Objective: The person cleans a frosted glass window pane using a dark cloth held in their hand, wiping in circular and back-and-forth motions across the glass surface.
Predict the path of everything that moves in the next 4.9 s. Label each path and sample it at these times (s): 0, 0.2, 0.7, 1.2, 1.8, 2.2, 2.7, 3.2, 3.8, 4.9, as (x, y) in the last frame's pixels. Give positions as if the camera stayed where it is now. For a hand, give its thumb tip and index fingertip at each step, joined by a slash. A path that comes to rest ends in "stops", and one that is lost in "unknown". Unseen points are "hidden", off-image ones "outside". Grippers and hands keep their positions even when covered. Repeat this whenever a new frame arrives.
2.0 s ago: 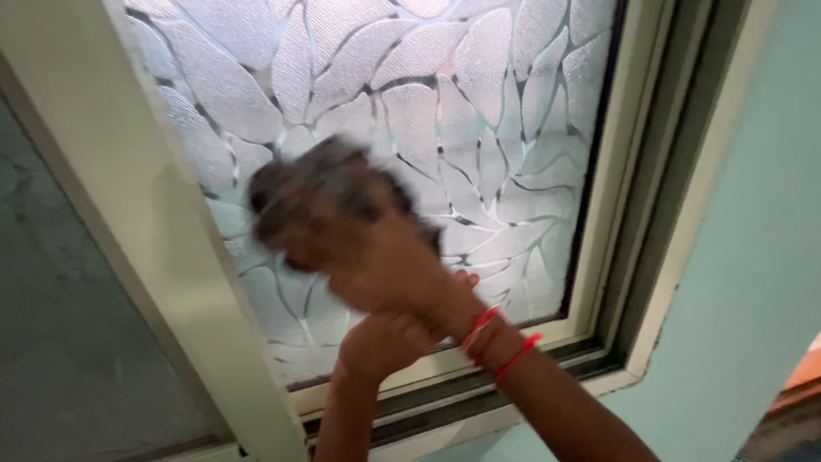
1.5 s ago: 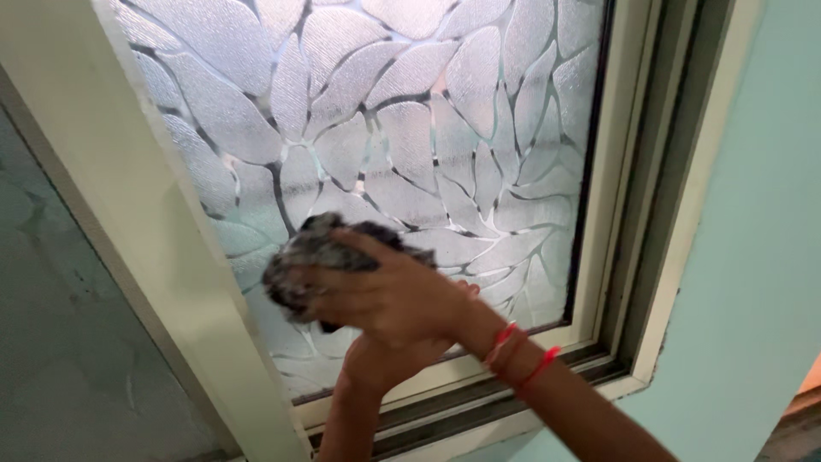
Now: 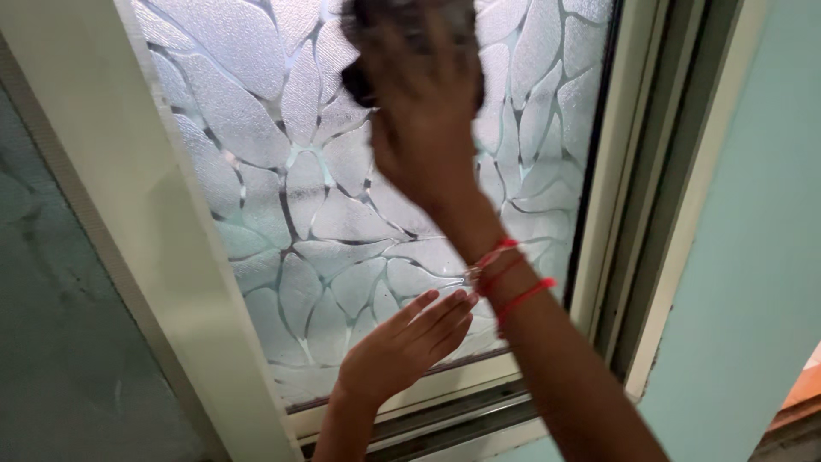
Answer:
dark patterned cloth: (410, 45) (269, 69) (261, 198) (290, 288) (358, 156) (536, 165) (526, 102) (263, 146) (359, 91) (533, 27)
left hand: (439, 342)/(459, 314) (437, 346)/(455, 321) (442, 346)/(468, 301) (446, 341)/(464, 311) (446, 346)/(471, 321) (445, 341)/(462, 317) (441, 339)/(461, 313) (435, 329)/(465, 296) (439, 341)/(461, 312) (440, 338)/(460, 311)
right hand: (386, 109)/(361, 43) (272, 128)/(220, 78) (214, 250)/(197, 224) (272, 353)/(257, 338) (338, 227)/(298, 178) (501, 219)/(491, 169) (494, 163)/(479, 109) (228, 195)/(192, 147) (348, 150)/(296, 112) (494, 63)/outside

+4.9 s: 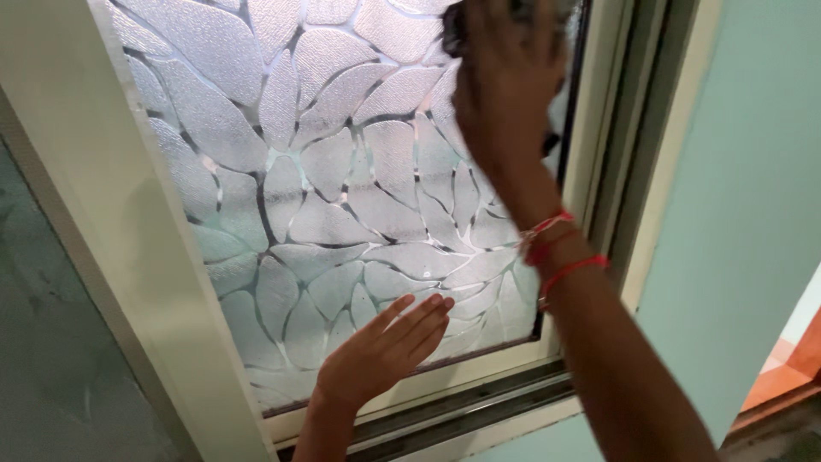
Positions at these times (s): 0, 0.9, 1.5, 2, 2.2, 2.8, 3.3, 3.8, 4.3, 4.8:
dark patterned cloth: (508, 32) (244, 215) (450, 150) (543, 183) (535, 209) (377, 208) (264, 282) (365, 296) (539, 274) (542, 154)
left hand: (421, 341)/(441, 314) (423, 350)/(438, 298) (425, 344)/(444, 316) (429, 341)/(450, 313) (429, 342)/(449, 312) (424, 355)/(450, 329) (432, 359)/(447, 340) (431, 372)/(451, 350) (429, 367)/(447, 344) (430, 356)/(453, 335)
right hand: (471, 67)/outside (192, 267)/(159, 229) (436, 196)/(414, 161) (520, 227)/(514, 189) (514, 248)/(504, 215) (359, 254)/(336, 218) (240, 343)/(213, 317) (366, 357)/(329, 338) (534, 317)/(539, 316) (542, 185)/(533, 137)

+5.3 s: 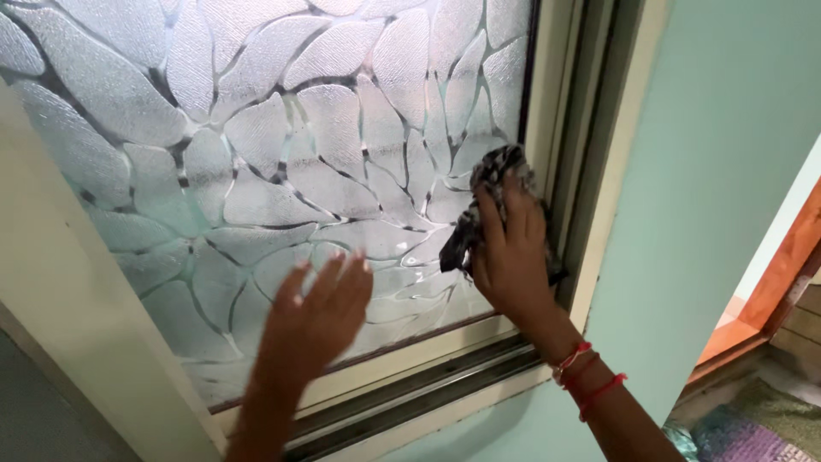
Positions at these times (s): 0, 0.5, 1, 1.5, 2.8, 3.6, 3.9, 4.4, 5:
dark patterned cloth: (495, 208) (466, 294) (325, 334) (270, 332) (417, 162) (285, 282) (373, 223) (481, 168) (319, 99)
left hand: (353, 283)/(363, 257) (237, 157)/(174, 81) (222, 161)/(145, 84) (228, 167)/(142, 91) (227, 162)/(160, 82) (236, 177)/(166, 105) (250, 185)/(221, 119) (334, 259)/(359, 212) (331, 272)/(353, 223)
right hand: (487, 242)/(484, 186) (463, 308)/(445, 287) (303, 368)/(284, 353) (160, 368)/(131, 327) (418, 173)/(401, 131) (183, 314)/(157, 277) (362, 239)/(347, 215) (490, 181)/(485, 133) (328, 104)/(295, 45)

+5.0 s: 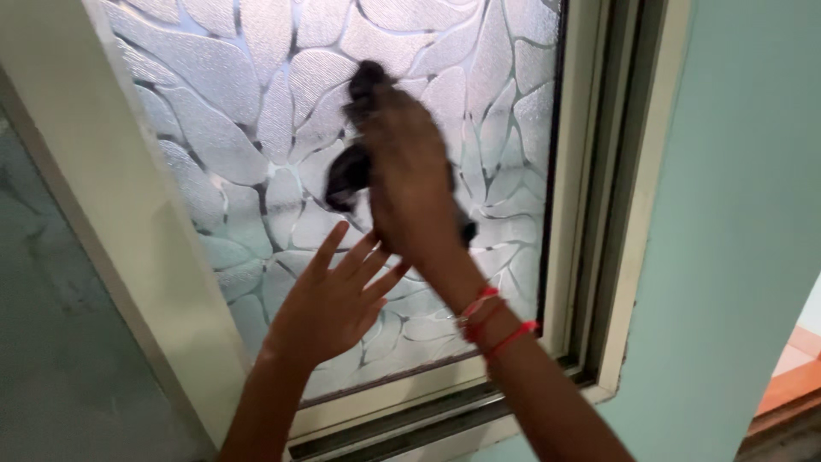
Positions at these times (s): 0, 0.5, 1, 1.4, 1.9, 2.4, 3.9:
dark patterned cloth: (382, 157) (285, 181) (249, 172) (393, 130) (509, 119) (286, 179) (412, 207)
left hand: (383, 303)/(404, 260) (375, 309)/(383, 261) (372, 301)/(384, 245) (375, 298)/(401, 256) (379, 294)/(404, 255) (383, 316)/(404, 287) (397, 325)/(425, 299)
right hand: (388, 160)/(367, 117) (251, 190)/(233, 160) (189, 215)/(156, 167) (388, 150)/(363, 98) (508, 133)/(509, 77) (260, 182)/(229, 147) (394, 220)/(370, 193)

